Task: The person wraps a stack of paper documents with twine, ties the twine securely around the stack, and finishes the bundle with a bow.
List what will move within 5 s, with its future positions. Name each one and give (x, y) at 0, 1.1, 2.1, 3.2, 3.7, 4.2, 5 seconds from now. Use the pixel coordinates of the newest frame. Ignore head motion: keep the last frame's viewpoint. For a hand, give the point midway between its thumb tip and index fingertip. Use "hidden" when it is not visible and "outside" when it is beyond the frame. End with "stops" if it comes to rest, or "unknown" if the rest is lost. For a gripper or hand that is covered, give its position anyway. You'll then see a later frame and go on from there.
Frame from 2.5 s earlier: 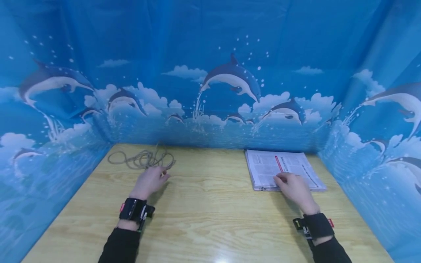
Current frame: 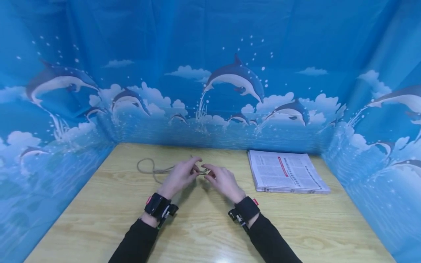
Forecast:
length of brown twine: (174, 169) (183, 169) (196, 171) (207, 174) (211, 177) (215, 174) (218, 178)
left hand: (199, 169) (169, 175) (183, 159) (168, 156) (155, 155) (128, 160) (208, 177)
right hand: (202, 172) (264, 153) (235, 161) (263, 144) (302, 145) (307, 149) (242, 169)

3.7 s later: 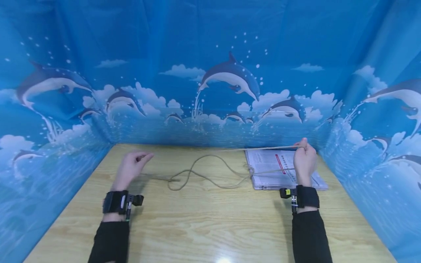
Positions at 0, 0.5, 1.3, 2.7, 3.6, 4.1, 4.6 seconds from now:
length of brown twine: (207, 177) (211, 174) (214, 177) (214, 179) (185, 184) (218, 191) (218, 191)
left hand: (151, 156) (124, 161) (205, 176) (207, 174) (129, 152) (149, 175) (154, 176)
right hand: (299, 143) (303, 146) (238, 168) (226, 176) (298, 150) (285, 182) (235, 205)

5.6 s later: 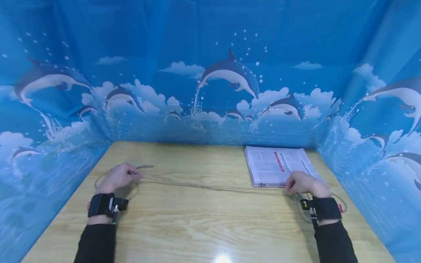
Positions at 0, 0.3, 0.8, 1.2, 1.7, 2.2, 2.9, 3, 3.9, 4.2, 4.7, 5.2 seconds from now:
stack of folded newspapers: (282, 166) (282, 166) (282, 166) (282, 166) (282, 166) (282, 166) (280, 166) (280, 166) (276, 166) (267, 166) (245, 165) (231, 164)
left hand: (141, 176) (142, 172) (161, 185) (153, 183) (146, 187) (158, 177) (181, 181) (183, 182) (186, 183) (186, 184) (185, 183) (187, 176)
right hand: (287, 194) (277, 186) (275, 206) (297, 198) (301, 197) (290, 191) (307, 172) (309, 174) (302, 177) (293, 177) (268, 180) (254, 180)

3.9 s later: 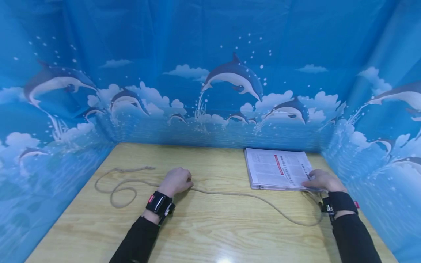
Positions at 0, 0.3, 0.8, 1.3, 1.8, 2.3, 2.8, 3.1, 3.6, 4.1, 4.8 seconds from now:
stack of folded newspapers: (280, 169) (271, 169) (248, 168) (234, 166) (227, 166) (220, 166) (219, 166) (218, 165) (217, 165) (214, 160) (216, 162)
left hand: (189, 185) (190, 186) (188, 185) (190, 178) (194, 174) (189, 172) (191, 170) (193, 165) (190, 165) (184, 159) (182, 157)
right hand: (306, 180) (297, 180) (272, 183) (257, 183) (250, 183) (244, 183) (243, 183) (243, 183) (240, 179) (243, 161) (246, 157)

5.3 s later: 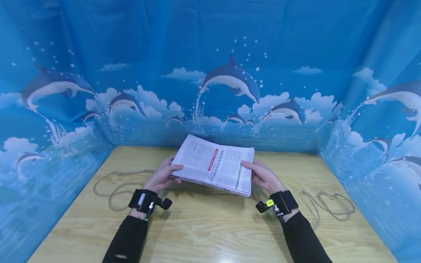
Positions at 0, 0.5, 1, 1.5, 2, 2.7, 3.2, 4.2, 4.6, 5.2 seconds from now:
stack of folded newspapers: (214, 164) (216, 166) (215, 173) (217, 171) (217, 187) (218, 180) (219, 188) stops
left hand: (182, 162) (184, 163) (184, 161) (184, 161) (193, 174) (194, 183) (193, 193) (190, 189) stops
right hand: (240, 161) (242, 162) (244, 162) (250, 160) (249, 164) (240, 173) (242, 178) (245, 189) (245, 185) (245, 185)

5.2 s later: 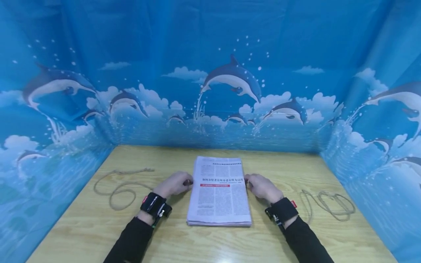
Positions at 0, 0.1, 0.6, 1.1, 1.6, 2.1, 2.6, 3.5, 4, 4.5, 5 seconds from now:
length of brown twine: (220, 190) (220, 190) (220, 190) (221, 190) (221, 187) (221, 174) (213, 169) (215, 168) (217, 167) stops
left hand: (189, 189) (185, 190) (182, 186) (175, 182) (185, 166) (202, 154) (209, 163) (212, 163) (210, 170) (211, 170) (214, 165)
right hand: (246, 185) (248, 188) (258, 191) (260, 188) (255, 168) (235, 154) (215, 169) (216, 162) (217, 163) stops

